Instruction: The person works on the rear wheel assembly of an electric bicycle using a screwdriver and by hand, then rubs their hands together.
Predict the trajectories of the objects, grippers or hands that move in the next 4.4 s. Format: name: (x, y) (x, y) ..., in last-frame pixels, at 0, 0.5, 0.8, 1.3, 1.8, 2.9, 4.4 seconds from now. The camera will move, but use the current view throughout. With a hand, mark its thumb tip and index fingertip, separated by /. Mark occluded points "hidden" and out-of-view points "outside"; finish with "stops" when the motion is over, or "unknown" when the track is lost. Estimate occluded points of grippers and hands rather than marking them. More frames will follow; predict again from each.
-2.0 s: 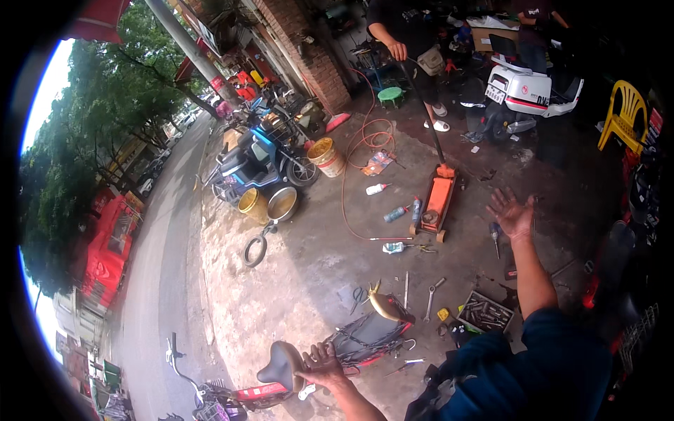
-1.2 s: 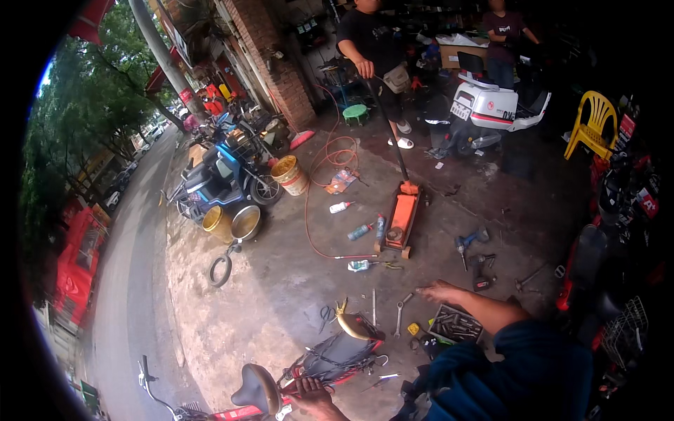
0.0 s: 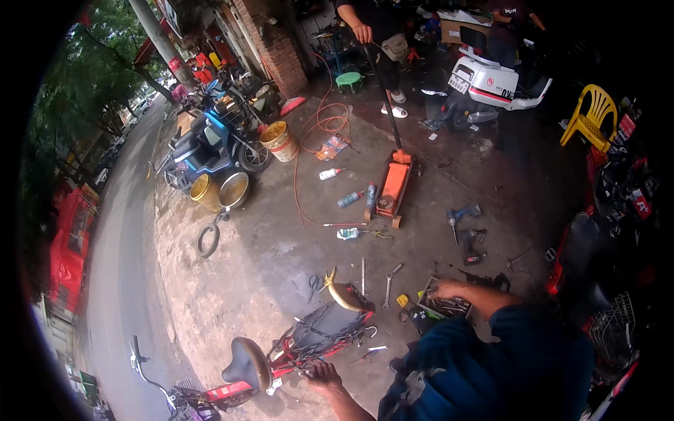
left hand: (299, 375)/(313, 364) (302, 385)/(316, 381) (305, 380)/(318, 379) (323, 384)/(337, 380) (351, 403)/(362, 405) (386, 382)/(391, 381) (359, 340)/(365, 336)
right hand: (429, 299)/(436, 291) (472, 323)/(477, 322) (472, 334)/(477, 335) (490, 330)/(495, 331) (487, 291)/(489, 293) (450, 257)/(450, 254) (459, 264)/(464, 260)

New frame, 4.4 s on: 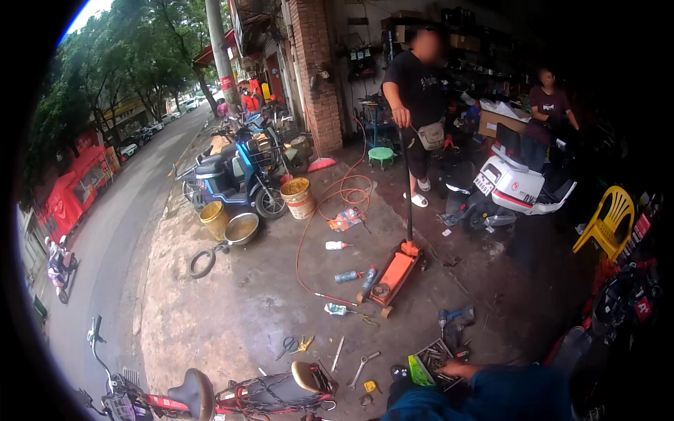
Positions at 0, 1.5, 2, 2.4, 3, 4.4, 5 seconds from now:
left hand: (311, 413)/(317, 412) outside (322, 419)/(324, 420) (337, 392)/(338, 393) (340, 400)/(340, 401) (354, 384)/(355, 392) (385, 400)/(389, 401)
right hand: (435, 370)/(443, 367) (442, 364)/(445, 364) (408, 329)/(416, 331) (402, 312)/(409, 311) (430, 341)/(436, 340) (379, 271)/(381, 271) (349, 266)/(352, 265)

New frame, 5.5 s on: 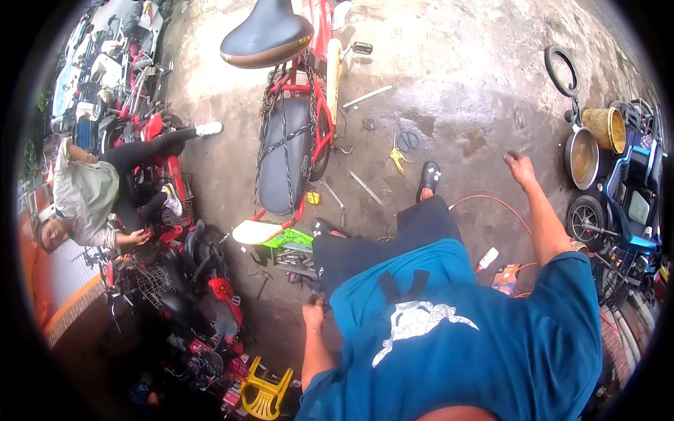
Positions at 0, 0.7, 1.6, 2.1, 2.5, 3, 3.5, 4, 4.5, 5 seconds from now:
left hand: (322, 298)/(323, 297) (371, 260)/(370, 260) (430, 252)/(430, 253) (447, 238)/(446, 239) (541, 212)/(539, 214) (448, 241)/(443, 245) (460, 211)/(459, 212) (471, 208)/(471, 210) (456, 211)/(456, 210) (464, 221)/(463, 217)
right hand: (504, 155)/(509, 152) (417, 128)/(422, 120) (412, 66)/(417, 68) (362, 104)/(367, 102) (387, 97)/(386, 97) (395, 124)/(385, 122) (396, 97)/(400, 93) (402, 89)/(406, 84) (395, 89)/(397, 86) (390, 79)/(394, 76)

